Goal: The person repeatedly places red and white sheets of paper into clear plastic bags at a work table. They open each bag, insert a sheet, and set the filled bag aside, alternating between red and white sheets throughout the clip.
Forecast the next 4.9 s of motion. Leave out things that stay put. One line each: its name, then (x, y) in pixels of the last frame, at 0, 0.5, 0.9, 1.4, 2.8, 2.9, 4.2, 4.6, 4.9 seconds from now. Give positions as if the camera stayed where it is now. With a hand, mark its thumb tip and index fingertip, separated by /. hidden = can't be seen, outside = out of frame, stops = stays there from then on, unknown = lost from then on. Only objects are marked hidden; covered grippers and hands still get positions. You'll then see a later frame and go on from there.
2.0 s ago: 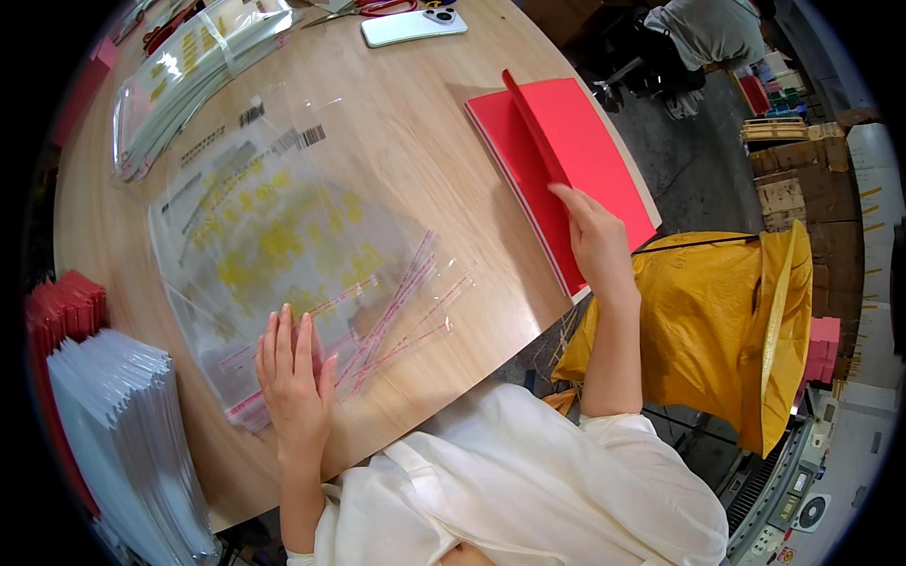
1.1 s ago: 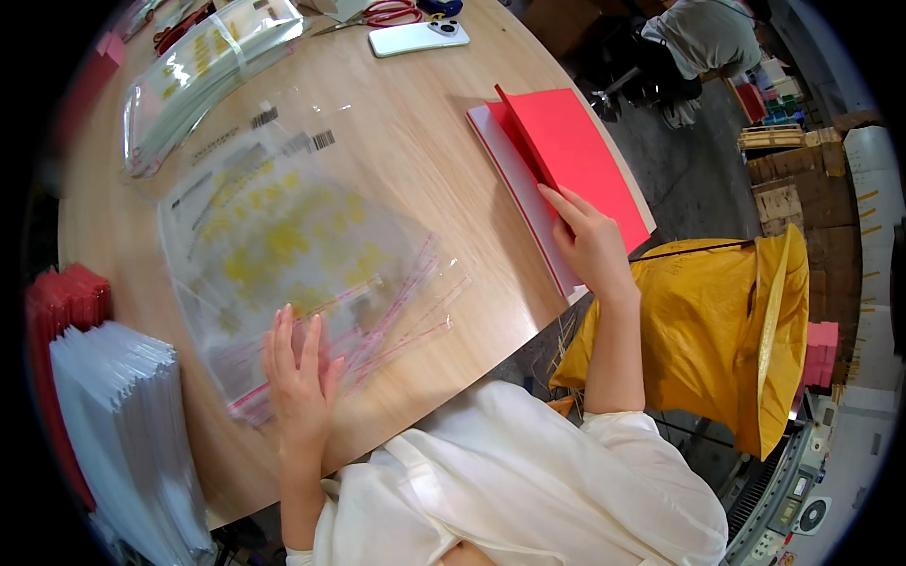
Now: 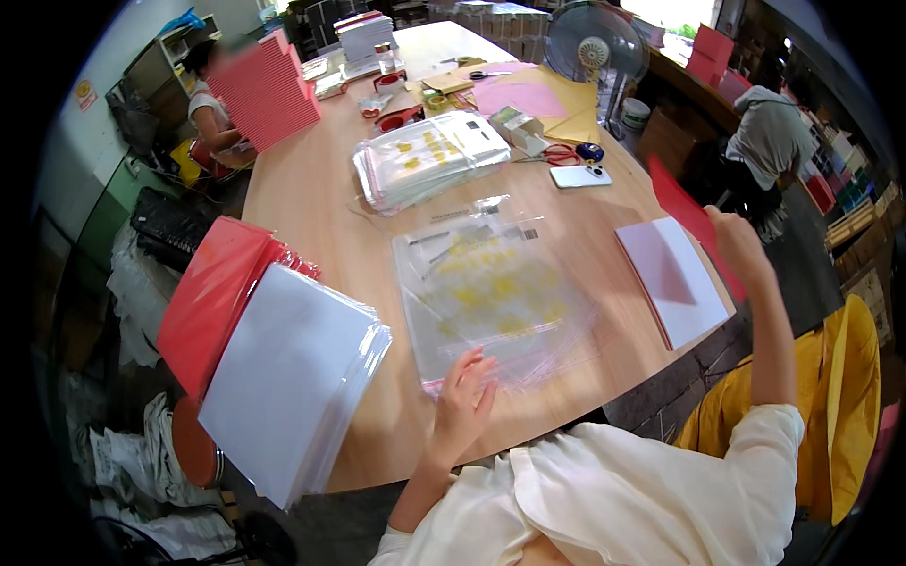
red paper sheets: (694, 224) (533, 328) (523, 334) (518, 335) (620, 378) (618, 378) (610, 388) (593, 398) (586, 387)
left hand: (494, 385)/(492, 362) (468, 338)/(454, 318) (461, 354)/(451, 343) (460, 361)/(448, 347) (465, 322)/(459, 307) (477, 337)/(471, 319) (492, 346)/(496, 324) (488, 338)/(491, 329) (493, 366)/(497, 355)
right hand: (722, 227)/(711, 211) (584, 307)/(559, 296) (617, 319)/(594, 292) (576, 332)/(574, 317) (674, 408)/(671, 395) (671, 407)/(668, 394) (664, 415)/(657, 402) (650, 420)/(643, 409) (639, 414)/(633, 406)

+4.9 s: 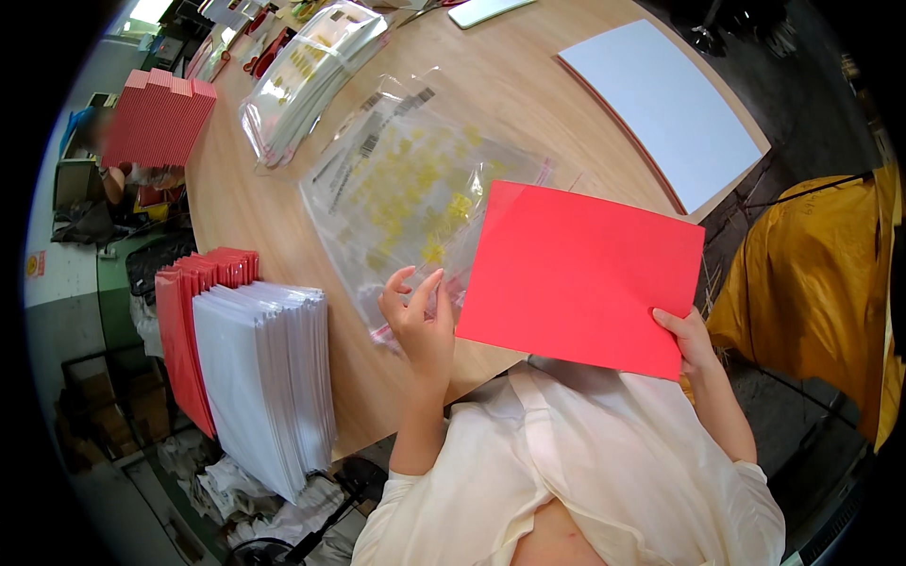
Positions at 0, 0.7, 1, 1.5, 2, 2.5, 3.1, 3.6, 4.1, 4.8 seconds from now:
red paper sheets: (580, 277) (575, 271) (577, 270) (576, 267) (579, 267) (578, 265) (563, 266) (542, 250) (506, 242) (441, 230)
clear plastic bag with yellow print: (422, 201) (420, 207) (419, 205) (415, 204) (417, 205) (416, 205) (421, 208) (446, 215) (454, 211) (433, 219)
left hand: (441, 288)/(440, 276) (438, 320)/(397, 306) (448, 322)/(439, 303) (452, 324)/(444, 310) (431, 323)/(436, 315) (434, 323)/(445, 320) (465, 312)/(469, 300) (477, 290)/(482, 278) (502, 285)/(508, 272) (461, 295)/(475, 282)
right hand: (655, 311)/(649, 294) (650, 308)/(644, 293) (650, 308)/(645, 291) (650, 308)/(646, 290) (651, 308)/(648, 290) (651, 307)/(648, 288) (640, 309)/(639, 285) (623, 296)/(620, 279) (602, 289)/(596, 269) (520, 287)/(519, 277)

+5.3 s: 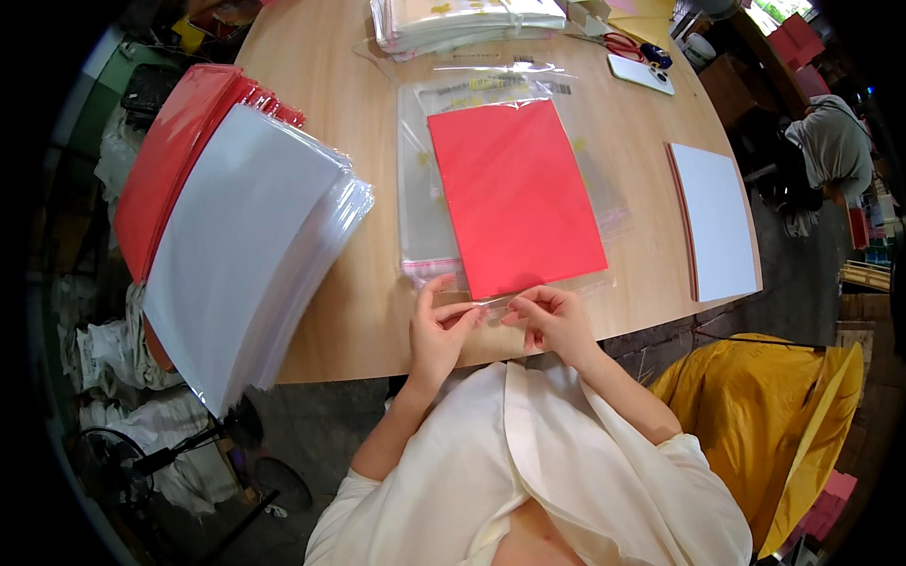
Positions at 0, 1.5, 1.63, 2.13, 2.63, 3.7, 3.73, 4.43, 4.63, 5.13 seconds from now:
red paper sheets: (515, 195) (514, 200) (513, 202) (511, 204) (508, 202) (502, 194) (503, 193) (514, 185) (538, 182) (274, 160)
clear plastic bag with yellow print: (514, 188) (513, 196) (513, 198) (510, 199) (507, 195) (501, 187) (501, 186) (512, 177) (536, 176) (273, 152)
left hand: (475, 310)/(456, 279) (469, 317)/(468, 306) (461, 308)/(463, 302) (453, 302)/(453, 302) (453, 301)/(454, 296) (520, 309)/(520, 257) (523, 309)/(518, 256) (544, 315)/(538, 261) (536, 323)/(536, 312) (162, 263)/(173, 218)
right hand: (520, 301)/(516, 303) (484, 323)/(492, 316) (511, 322)/(514, 315) (696, 351)/(705, 353) (601, 283)/(609, 256) (546, 294)/(550, 250) (547, 291)/(551, 246) (574, 194)/(565, 185) (597, 179)/(582, 165) (591, 258)/(577, 173)

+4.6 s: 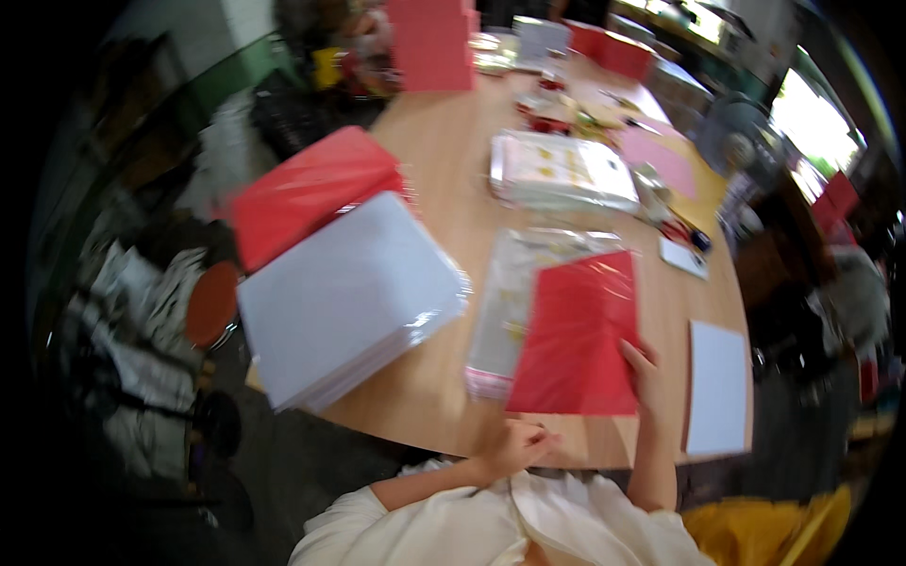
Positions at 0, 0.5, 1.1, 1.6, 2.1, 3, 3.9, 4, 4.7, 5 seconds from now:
red paper sheets: (578, 337) (419, 251) (323, 182) (303, 195) (285, 179) stops
white paper sheets: (718, 386) (718, 386) (718, 386) (718, 386) (718, 386) (720, 379) (720, 380) (721, 382) (693, 331) (608, 385)
clear plastic bag with yellow print: (578, 331) (421, 246) (326, 180) (303, 195) (285, 179) stops
clear plastic bag with yellow print: hidden (563, 316) (563, 316) (563, 316) (563, 316) (587, 319) (596, 321) (595, 322) (581, 321) (581, 321)
left hand: (548, 440)/(550, 433) (330, 283)/(341, 257) (269, 215)/(249, 214) (240, 213)/(217, 220) (545, 415)/(557, 406) (572, 354)/(577, 327) (546, 368)/(543, 342) (544, 383)/(546, 355) (572, 393)/(566, 371) (560, 374)/(556, 362)
right hand: (622, 342)/(614, 330) (604, 390)/(609, 336) (573, 402)/(582, 366) (658, 396)/(662, 380) (682, 406)/(695, 399) (707, 404)/(705, 403) (706, 407)/(710, 393) (703, 409)/(707, 391) (712, 413)/(716, 373) (593, 454)/(598, 426)

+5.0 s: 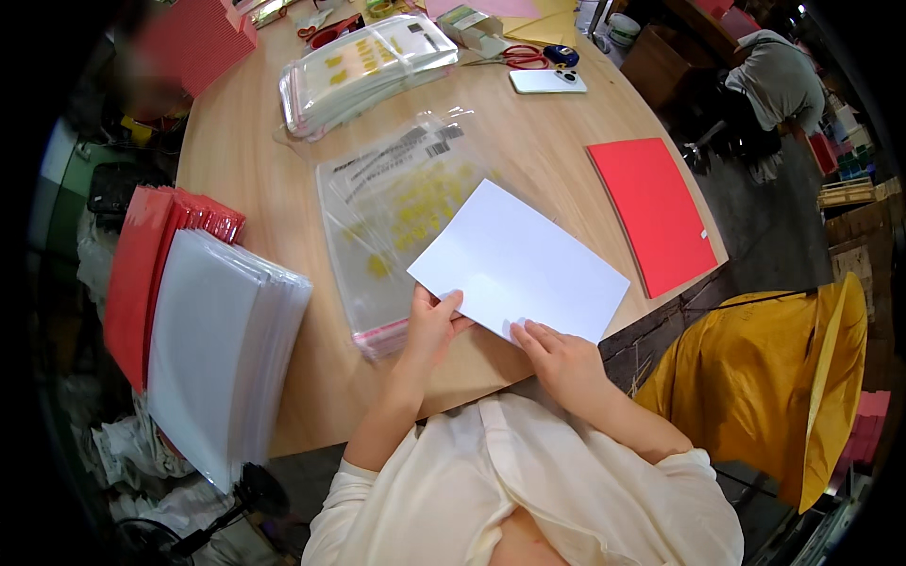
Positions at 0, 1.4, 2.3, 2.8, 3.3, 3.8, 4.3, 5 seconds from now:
white paper sheets: (520, 266) (529, 250) (585, 335) (575, 348) (557, 368) (555, 332) stops
clear plastic bag with yellow print: (418, 212) (418, 212) (418, 212) (448, 235) (455, 229) (461, 234) (454, 232) (453, 232)
left hand: (456, 284)/(448, 269) (454, 290)/(440, 258) (439, 312)/(439, 283) (442, 312)/(438, 281) (444, 302)/(440, 296) (447, 320)/(446, 314) (435, 334)/(427, 321) (450, 351)/(448, 328)
right hand: (539, 356)/(527, 323) (612, 310)/(610, 289) (653, 360)/(646, 346) (643, 365)/(635, 356) (626, 368)/(616, 357) (623, 354)/(612, 348) (619, 360)/(610, 354) (616, 369)/(612, 355)

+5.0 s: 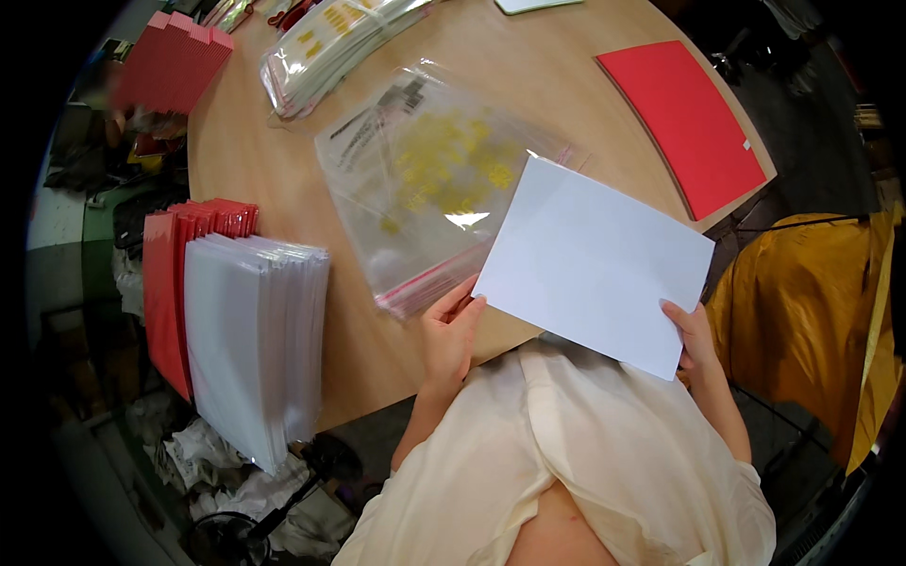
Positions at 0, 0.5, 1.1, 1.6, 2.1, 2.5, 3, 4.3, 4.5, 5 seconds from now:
white paper sheets: (593, 265) (597, 270) (601, 282) (604, 288) (607, 280) (609, 276) (610, 275) (537, 235) (517, 222) (478, 208)
left hand: (478, 299)/(474, 275) (456, 279)/(476, 274) (451, 275)/(474, 271) (454, 276)/(477, 272) (471, 290)/(482, 279) (489, 303)/(482, 280) (490, 304)/(479, 281) (494, 272)/(502, 266) (494, 270)/(502, 264) (499, 277)/(506, 265)
right hand: (664, 303)/(660, 287) (664, 315)/(661, 297) (673, 325)/(669, 307) (675, 332)/(671, 312) (673, 326)/(670, 310) (674, 325)/(672, 308) (674, 324)/(673, 306) (601, 277)/(597, 261) (585, 260)/(582, 245) (560, 255)/(556, 260)

